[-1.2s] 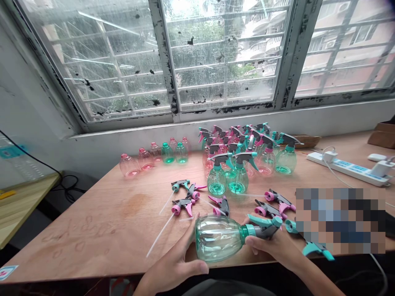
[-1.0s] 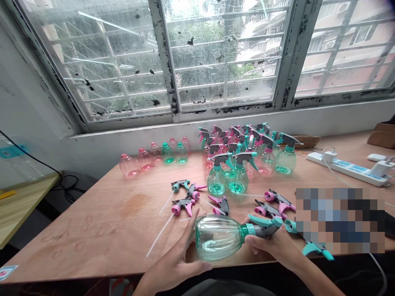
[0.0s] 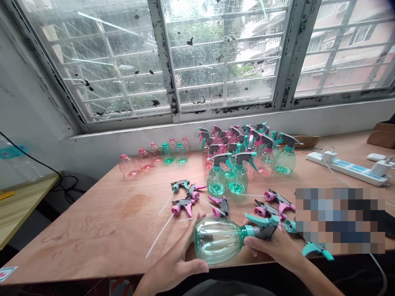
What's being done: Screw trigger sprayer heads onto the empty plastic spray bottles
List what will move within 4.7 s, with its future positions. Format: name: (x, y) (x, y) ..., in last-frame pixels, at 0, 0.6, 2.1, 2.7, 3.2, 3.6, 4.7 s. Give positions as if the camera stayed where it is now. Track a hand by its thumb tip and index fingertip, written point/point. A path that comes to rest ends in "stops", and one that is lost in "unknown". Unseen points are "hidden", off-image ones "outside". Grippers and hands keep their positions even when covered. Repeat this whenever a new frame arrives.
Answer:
right hand: (243, 238)/(254, 252) (242, 236)/(249, 246) (246, 230)/(244, 226) (245, 230)/(243, 226) (246, 229)/(244, 224) (244, 231)/(245, 234) (244, 232)/(247, 241)

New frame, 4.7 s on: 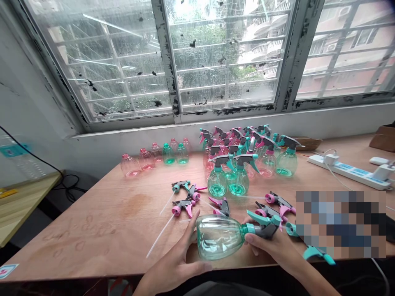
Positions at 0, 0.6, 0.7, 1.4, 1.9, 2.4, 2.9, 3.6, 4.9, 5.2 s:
right hand: (245, 233)/(247, 243) (245, 234)/(246, 239) (245, 234)/(246, 240) (245, 233)/(244, 230) (245, 236)/(244, 234) (246, 235)/(244, 231) (247, 234)/(249, 244) (246, 236)/(248, 237) (248, 236)/(251, 251) (247, 235)/(252, 252)

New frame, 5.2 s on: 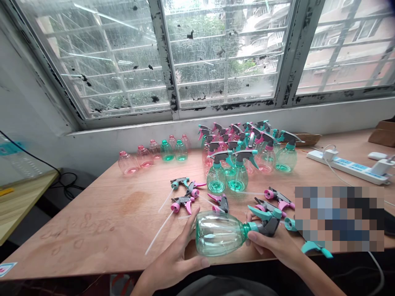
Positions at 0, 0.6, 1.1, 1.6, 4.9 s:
clear green plastic bottle: (219, 234) (221, 235) (221, 236) (220, 235) (207, 219)
teal and gray trigger sprayer head: (266, 223) (266, 222) (267, 222) (267, 224) (251, 216)
left hand: (209, 260)/(197, 208) (205, 261)/(199, 211) (206, 268)/(202, 213) (207, 263)/(199, 213) (202, 217)/(199, 204)
right hand: (246, 231)/(251, 248) (247, 228)/(248, 235) (248, 228)/(249, 237) (247, 231)/(243, 226) (230, 217)/(232, 219)

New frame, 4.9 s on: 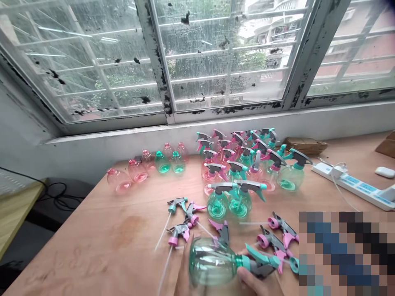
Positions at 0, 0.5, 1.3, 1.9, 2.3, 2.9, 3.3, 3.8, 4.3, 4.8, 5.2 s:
clear green plastic bottle: (211, 263) (216, 268) (219, 271) (220, 270) (222, 273) (219, 269) (218, 274) (218, 273) (218, 272) (218, 272) (217, 270)
teal and gray trigger sprayer head: (260, 266) (264, 268) (267, 270) (268, 269) (270, 272) (268, 271) (269, 274) (270, 271) (270, 270) (269, 270) (269, 273)
left hand: (206, 261)/(201, 241) (220, 294)/(197, 236) outside/(197, 237) outside/(198, 237) outside/(201, 237) outside/(204, 238) outside/(199, 240) outside/(196, 238) outside/(197, 238) outside/(203, 239) outside/(195, 237)
right hand: (237, 268)/(238, 265) (244, 272)/(246, 271) (252, 282)/(252, 274) (251, 279)/(251, 272) (252, 281)/(253, 274) (249, 274)/(251, 269) (249, 276)/(249, 273) (250, 274)/(249, 270) (250, 274)/(251, 276) (250, 275)/(251, 276) (249, 279)/(249, 273)

